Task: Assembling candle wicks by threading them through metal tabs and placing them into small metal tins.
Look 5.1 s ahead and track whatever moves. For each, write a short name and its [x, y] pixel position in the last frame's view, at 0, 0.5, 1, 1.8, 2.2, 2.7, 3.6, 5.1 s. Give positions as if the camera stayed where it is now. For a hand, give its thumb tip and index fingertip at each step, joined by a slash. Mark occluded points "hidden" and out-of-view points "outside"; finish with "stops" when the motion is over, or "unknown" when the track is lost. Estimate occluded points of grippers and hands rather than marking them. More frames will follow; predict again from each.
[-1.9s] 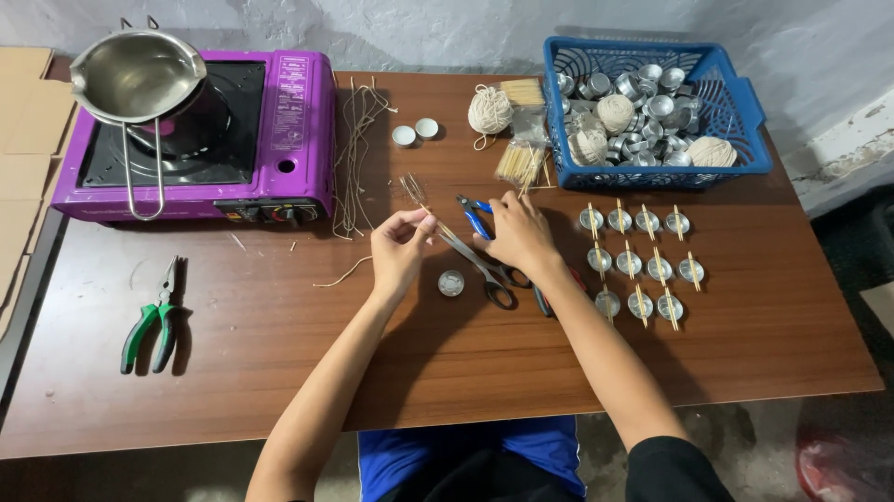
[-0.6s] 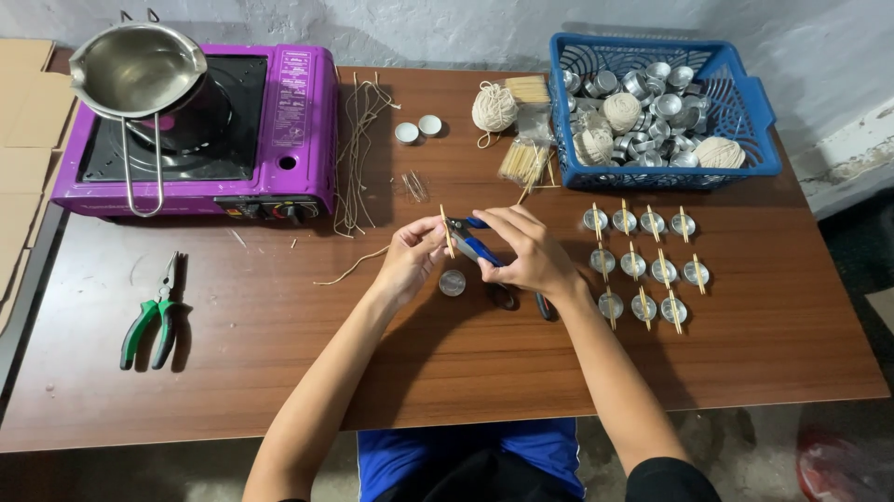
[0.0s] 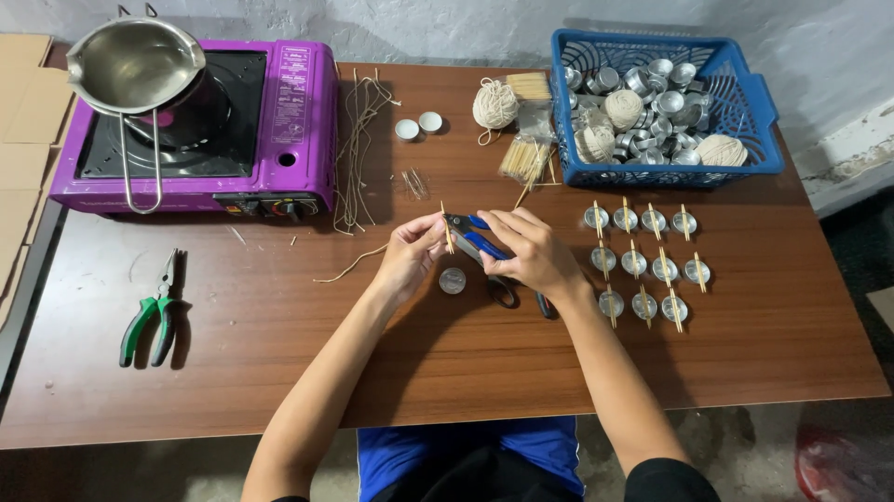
blue-handled flush cutters: [471, 231] [469, 232] [471, 236] [469, 234] [472, 238] [474, 247] [474, 248] [468, 254]
right hand: [480, 248]/[475, 215] [479, 251]/[475, 219] [473, 259]/[469, 228] [475, 255]/[474, 221] [478, 260]/[474, 233] [469, 258]/[480, 273] [473, 258]/[472, 275] [469, 268]/[463, 267]

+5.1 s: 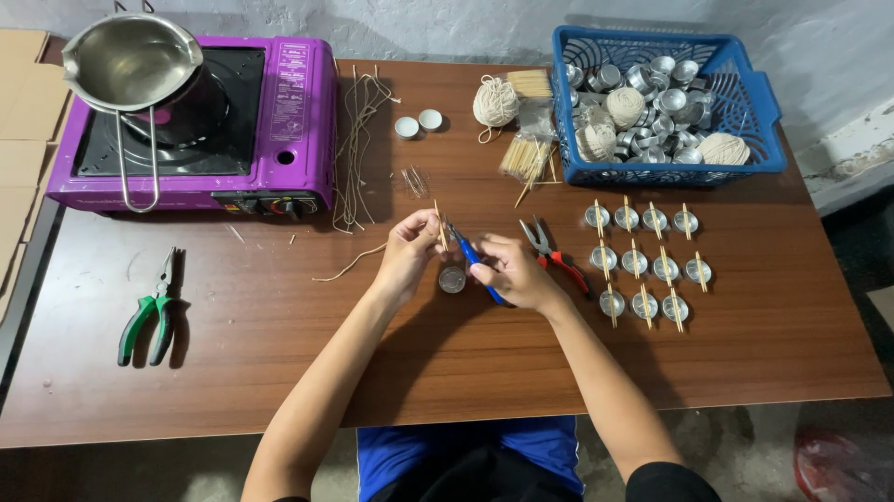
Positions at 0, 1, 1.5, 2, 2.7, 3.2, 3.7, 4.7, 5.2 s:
blue-handled flush cutters: [469, 252] [466, 238] [465, 240] [465, 242] [467, 192] [462, 181] [469, 185] stops
pair of wooden toothpicks: [440, 226] [440, 226] [438, 225] [439, 224] [409, 195] [412, 202] [437, 219] [439, 247] [432, 256]
black-handled scissors: [490, 285] [490, 285] [490, 285] [490, 285] [490, 285] [490, 285] [490, 285] [490, 285] [476, 269]
long piece of waxed wick string: [360, 254] [360, 254] [360, 254] [360, 254] [360, 254] [360, 254] [360, 254] [341, 250] [346, 249]
left hand: [438, 215]/[448, 215] [437, 217]/[446, 217] [436, 217]/[447, 217] [435, 215]/[449, 220] [407, 201]/[420, 194] [409, 200]/[413, 197] [439, 212]/[431, 201] [406, 225]/[397, 224] [410, 206]/[410, 201]
right hand: [470, 266]/[464, 265] [465, 261]/[465, 224] [465, 262]/[468, 228] [468, 262]/[469, 239] [464, 216]/[487, 188] [459, 187]/[459, 176] [446, 227]/[450, 207] [451, 249]/[447, 247] [502, 289]/[504, 264]

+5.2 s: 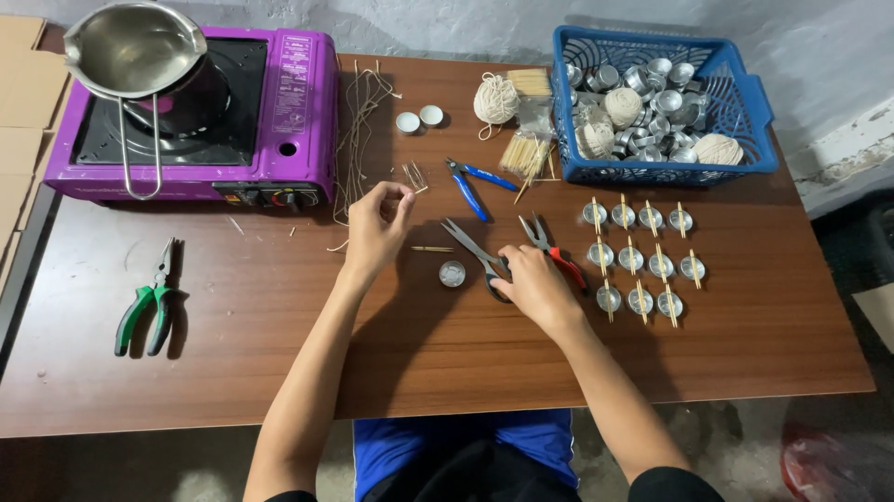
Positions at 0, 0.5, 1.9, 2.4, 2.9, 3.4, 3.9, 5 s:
pair of wooden toothpicks: [432, 248] [432, 248] hidden hidden [438, 249] [435, 220] [435, 211] [471, 224]
black-handled scissors: [483, 257] [500, 250] [478, 261] [486, 274] [500, 243] [493, 240] [488, 235] [484, 232]
long piece of waxed wick string: [348, 241] [358, 234] [391, 241] [390, 237] [355, 233] stops
left hand: [412, 199]/[412, 195] [430, 204]/[432, 200] [450, 241]/[448, 234] [453, 242]/[445, 235] [427, 254]/[425, 232] [425, 227]/[425, 215] [431, 221]/[430, 199] [461, 234]/[456, 216]
right hand: [501, 284]/[504, 259] [504, 274]/[500, 239] [467, 284]/[472, 285] [475, 296]/[478, 299] [511, 274]/[512, 245] [512, 268]/[512, 238] [502, 261]/[503, 237] [481, 215]/[478, 210]

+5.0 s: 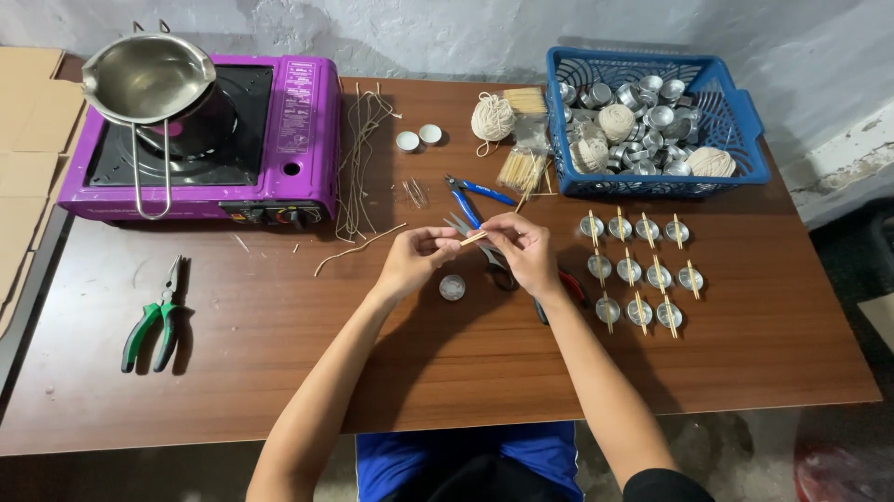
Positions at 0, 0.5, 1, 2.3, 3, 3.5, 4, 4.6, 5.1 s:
left hand: [461, 248]/[456, 231] [462, 247]/[453, 233] [462, 248]/[452, 232] [457, 260]/[453, 242] [463, 253]/[457, 230] [467, 241]/[453, 222] [467, 245]/[449, 226] [453, 228]/[446, 217] [448, 244]/[445, 236]
right hand: [480, 229]/[476, 225] [485, 229]/[483, 223] [476, 237]/[471, 234] [468, 255]/[467, 251] [471, 242]/[469, 243] [477, 238]/[476, 237] [478, 237]/[475, 240] [478, 237]/[477, 233] [476, 253]/[471, 253]

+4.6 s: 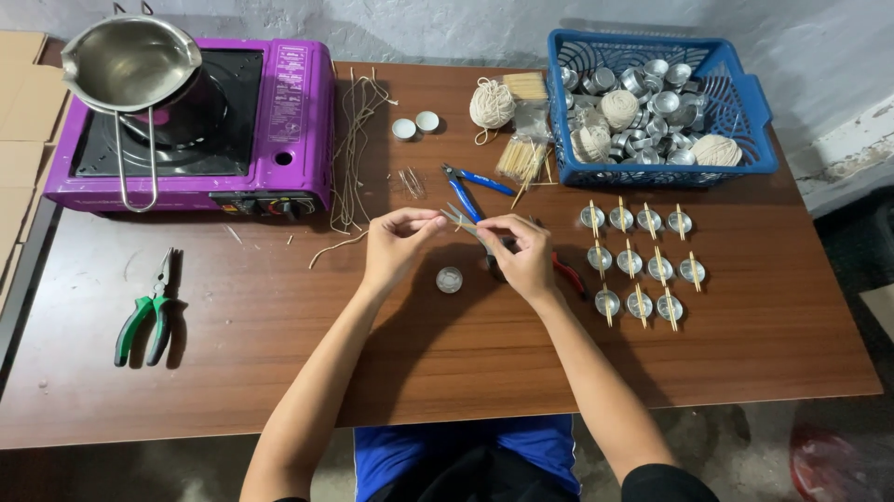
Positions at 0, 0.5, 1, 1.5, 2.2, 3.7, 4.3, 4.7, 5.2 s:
pair of wooden toothpicks: [464, 226] [461, 243] [455, 271] [451, 279] [450, 281] [452, 282] [533, 264] [694, 281] [722, 309]
small round metal tin: [448, 280] [448, 280] [448, 280] [448, 280] [448, 280] [451, 280] [536, 264] [698, 280] [726, 308]
left hand: [450, 220]/[442, 209] [445, 237]/[442, 228] [445, 260]/[439, 243] [450, 265]/[441, 243] [447, 268]/[439, 243] [437, 297]/[432, 252] [495, 281]/[491, 259] [592, 265]/[589, 252] [618, 262]/[601, 253]
right hand: [476, 229]/[475, 226] [474, 246]/[468, 246] [463, 287]/[460, 287] [447, 302]/[444, 297] [448, 299]/[446, 296] [458, 296]/[459, 260] [540, 283]/[547, 243] [702, 299]/[716, 262] [733, 326]/[742, 288]

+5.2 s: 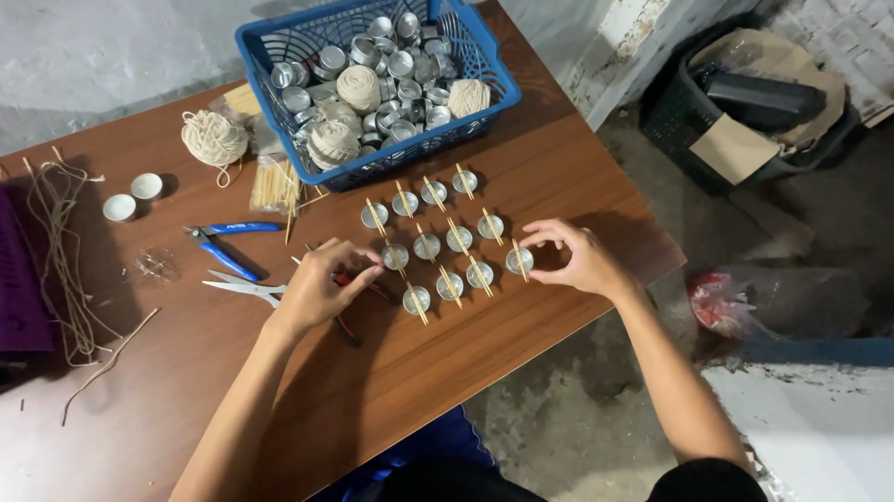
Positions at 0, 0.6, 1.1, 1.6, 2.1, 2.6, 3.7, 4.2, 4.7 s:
small round metal tin: hidden hidden hidden hidden hidden hidden [417, 47] [401, 58] [400, 60]
left hand: [382, 273]/[365, 269] [365, 274]/[347, 274] [320, 304]/[315, 294] [244, 382]/[242, 367] [240, 396]/[236, 376] [244, 354]/[242, 345] [255, 336]/[255, 344] stops
right hand: [530, 276]/[523, 236] [525, 281]/[509, 226] [533, 277]/[516, 226] [544, 259]/[526, 227] [535, 255]/[527, 232] [532, 222]/[525, 210] [405, 56]/[414, 35] [392, 66]/[401, 41] [394, 76]/[396, 46]

